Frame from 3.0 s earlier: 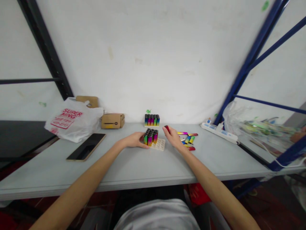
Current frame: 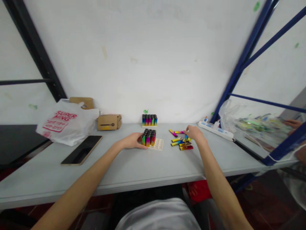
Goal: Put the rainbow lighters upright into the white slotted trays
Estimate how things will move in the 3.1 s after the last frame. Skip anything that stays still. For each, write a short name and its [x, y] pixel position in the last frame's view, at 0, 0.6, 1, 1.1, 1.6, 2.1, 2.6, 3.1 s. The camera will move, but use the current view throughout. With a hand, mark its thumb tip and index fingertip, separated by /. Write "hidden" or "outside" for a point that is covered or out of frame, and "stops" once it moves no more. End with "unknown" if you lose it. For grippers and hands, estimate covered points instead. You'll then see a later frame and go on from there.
blue and gold lighter: hidden [182, 130] [169, 124] [168, 127] [167, 131] [158, 138] [153, 142] [151, 142]
right hand: [183, 131]/[187, 131] [178, 130]/[179, 132] [164, 121]/[164, 127] [162, 124]/[165, 132] [162, 129]/[165, 135] [155, 136]/[159, 140] [151, 142]/[155, 143] [176, 127]/[176, 127]

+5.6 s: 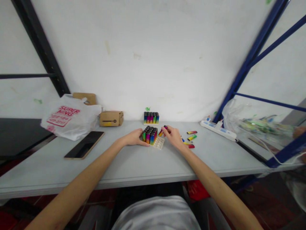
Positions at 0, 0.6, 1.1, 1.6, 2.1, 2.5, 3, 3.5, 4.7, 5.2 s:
magenta and gold lighter: [175, 132] [175, 132] [173, 127] [171, 124] [171, 124] [171, 127] [170, 129] [167, 132] [159, 136] [159, 136]
red and gold lighter: [192, 132] [192, 132] [192, 132] [192, 132] [192, 132] [192, 132] [192, 132] [192, 132] [192, 132] [185, 127]
right hand: [162, 129]/[165, 135] [158, 133]/[161, 136] [171, 127]/[171, 125] [169, 124]/[169, 123] [172, 119]/[170, 125] [171, 120]/[170, 129] [169, 122]/[168, 131] [164, 128]/[166, 129] [170, 127]/[173, 130] [181, 128]/[183, 124]

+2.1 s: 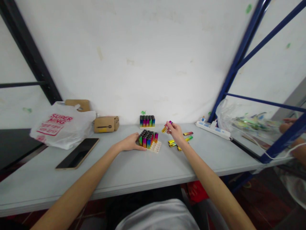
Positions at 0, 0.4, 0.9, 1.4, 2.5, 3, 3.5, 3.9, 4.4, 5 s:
magenta and gold lighter: [167, 127] [167, 129] [165, 132] [162, 135] [155, 139] stops
red and gold lighter: [188, 134] [188, 134] [188, 134] [188, 134] [188, 134] [180, 129] [168, 127] [165, 129] [163, 137] [159, 139]
right hand: [167, 122]/[166, 127] [166, 122]/[166, 131] [165, 125]/[164, 134] [160, 131]/[162, 132] [166, 130]/[169, 133] [177, 130]/[179, 126] [167, 129]/[167, 121] [163, 128]/[162, 131] [161, 130]/[164, 139] [158, 135]/[159, 137]

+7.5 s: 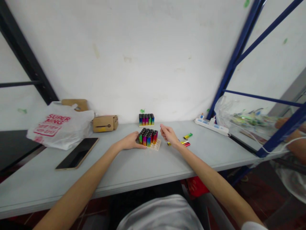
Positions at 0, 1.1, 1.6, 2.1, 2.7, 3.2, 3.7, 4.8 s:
yellow and gold lighter: [163, 132] [160, 139] [154, 141] [154, 141] [154, 141] [154, 141] [154, 141] hidden
red and gold lighter: [185, 145] [185, 145] [185, 145] [185, 145] [181, 128] [164, 125] [163, 133] [154, 142]
right hand: [160, 125]/[162, 133] [157, 134]/[163, 139] [151, 142]/[156, 140] [182, 141]/[182, 140] [184, 129]/[182, 128] [164, 121]/[163, 125] [161, 126]/[164, 135] [153, 140]/[157, 140]

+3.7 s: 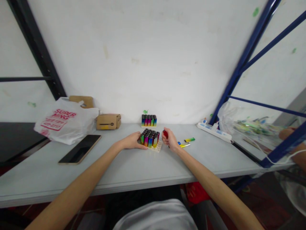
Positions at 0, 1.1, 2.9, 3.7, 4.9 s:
red and gold lighter: [165, 135] [155, 144] stops
green and gold lighter: [190, 140] [190, 140] [195, 136] [169, 131] [162, 136]
right hand: [164, 128]/[165, 137] [155, 141]/[159, 141] [192, 135]/[194, 136] [164, 128]/[167, 135] [160, 135]/[161, 136]

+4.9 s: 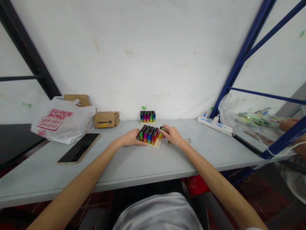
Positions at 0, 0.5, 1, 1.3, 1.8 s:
blue and gold lighter: hidden hidden [174, 139] [173, 130] [173, 126]
right hand: [159, 131]/[160, 132] [159, 135]/[159, 134] [173, 142]/[174, 139] [171, 131]/[172, 130] [171, 123]/[170, 125]

